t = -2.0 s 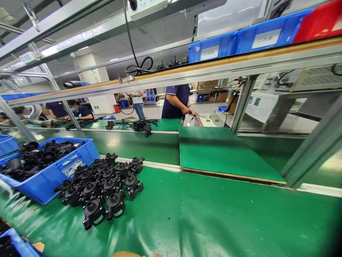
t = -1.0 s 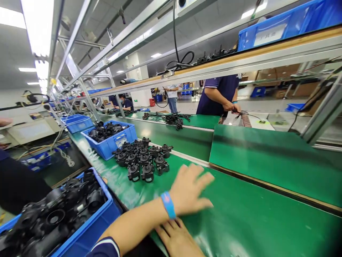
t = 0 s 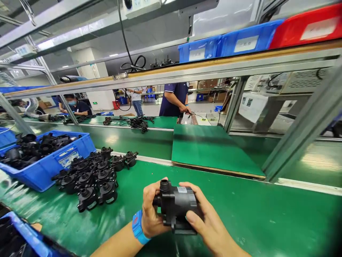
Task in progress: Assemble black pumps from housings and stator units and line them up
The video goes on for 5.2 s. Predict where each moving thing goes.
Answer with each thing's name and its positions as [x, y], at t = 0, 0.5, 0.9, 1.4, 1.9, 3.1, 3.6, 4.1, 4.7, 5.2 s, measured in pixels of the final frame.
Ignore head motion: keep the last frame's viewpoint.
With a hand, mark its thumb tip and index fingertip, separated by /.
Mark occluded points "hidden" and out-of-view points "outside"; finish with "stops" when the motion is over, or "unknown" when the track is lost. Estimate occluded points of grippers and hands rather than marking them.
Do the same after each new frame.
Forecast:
black pump housing: [177, 206] [181, 207] [180, 204] [184, 208] [186, 214] [177, 193] [180, 200] [181, 199] [172, 193] [176, 195]
left hand: [176, 214]/[152, 189] [178, 224]/[157, 186] [181, 239]/[159, 182] [157, 233]/[167, 179] [183, 245]/[174, 184] [157, 178]/[177, 190] [164, 182]/[180, 185] [169, 193]/[163, 169] [179, 200]/[176, 182] [179, 203]/[178, 185]
right hand: [188, 209]/[180, 186] [185, 212]/[183, 195] [186, 209]/[180, 203] [190, 199]/[170, 226] [194, 207]/[184, 247] [205, 187]/[200, 214] [191, 210]/[192, 182] [174, 207]/[185, 180] [189, 185]/[186, 176] [199, 177]/[199, 175]

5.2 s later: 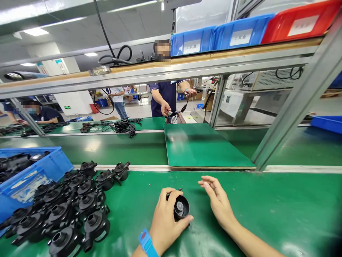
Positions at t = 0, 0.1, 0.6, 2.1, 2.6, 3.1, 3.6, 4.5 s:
black pump housing: [180, 206] [182, 208] [184, 212] [194, 223] [186, 212] [198, 226] [196, 232] [193, 224]
stator unit with cable and control box: hidden hidden [175, 132] outside [224, 239] [224, 227] [204, 226] [198, 223]
left hand: [188, 218]/[184, 196] [189, 220]/[185, 198] [191, 227]/[187, 201] [201, 232]/[196, 204] [195, 220]/[186, 198] [209, 238]/[198, 211] [211, 244]/[200, 215] [198, 228]/[192, 204]
right hand: [205, 183]/[202, 179] [206, 181]/[204, 177] [182, 143]/[185, 140] [247, 195]/[232, 180] outside/[216, 207] [219, 250]/[219, 210] [202, 238]/[199, 213] [198, 237]/[194, 209]

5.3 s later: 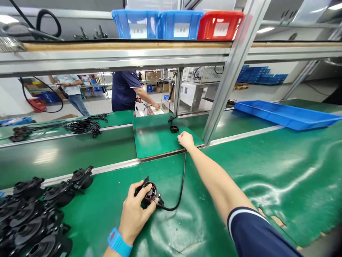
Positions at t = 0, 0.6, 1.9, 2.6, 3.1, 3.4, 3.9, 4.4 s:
black pump housing: [149, 194] [154, 192] [166, 188] [166, 188] [166, 188] [166, 188] [153, 187] [173, 178]
stator unit with cable and control box: [174, 207] [238, 254] [241, 208] [227, 218] [224, 217] [221, 212] [307, 171] [225, 174]
left hand: [152, 197]/[151, 187] [156, 197]/[151, 185] [139, 174]/[135, 168] [226, 206]/[218, 223] [227, 209]/[224, 212] [232, 207]/[229, 215] [149, 185]/[145, 174] [180, 185]/[164, 172]
right hand: [176, 134]/[180, 136] [266, 192]/[283, 207] [247, 220]/[271, 202] [243, 251]/[258, 209] [240, 223]/[239, 222] [230, 219]/[225, 211] [304, 170]/[296, 174] [265, 172]/[277, 163]

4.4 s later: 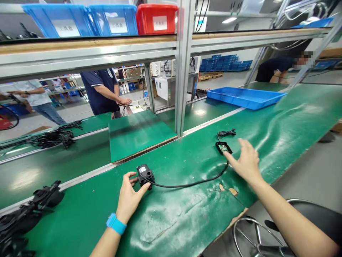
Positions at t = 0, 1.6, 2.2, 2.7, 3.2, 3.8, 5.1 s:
black pump housing: [145, 176] [178, 150] stops
black pump housing: hidden outside [59, 229] [89, 190] [96, 212] [109, 221] [107, 212]
stator unit with cable and control box: hidden hidden hidden hidden hidden [120, 137] [135, 228]
left hand: [149, 181]/[136, 171] outside/[50, 237] [72, 230]/[76, 225] [101, 196]/[92, 183] [93, 207]/[97, 198] [108, 214]/[112, 204] [109, 213]/[103, 195]

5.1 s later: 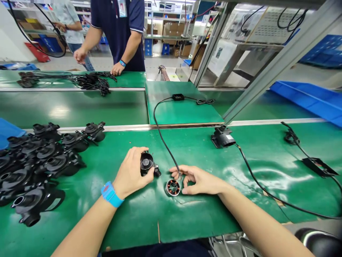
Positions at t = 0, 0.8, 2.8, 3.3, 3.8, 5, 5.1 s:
black pump housing: [148, 164] [150, 164] [142, 180] [146, 178] [152, 177] stops
stator unit with cable and control box: [173, 187] [164, 171] [178, 175] [184, 103] [196, 128] [204, 186] [205, 188]
left hand: [151, 166]/[149, 150] [158, 170]/[148, 147] [148, 169]/[148, 167] unknown
right hand: [182, 195]/[169, 173] [193, 194]/[181, 186] [201, 163]/[191, 156] [176, 105]/[183, 104] [192, 135]/[199, 134] [204, 196]/[203, 188] [215, 190]/[198, 184]

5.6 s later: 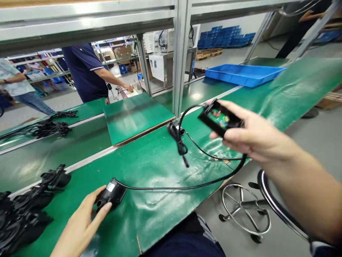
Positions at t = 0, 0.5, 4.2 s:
black pump housing: [111, 194] [139, 161] hidden
stator unit with cable and control box: [202, 140] [232, 113] hidden
left hand: [105, 204]/[104, 188] [135, 165]/[138, 154] unknown

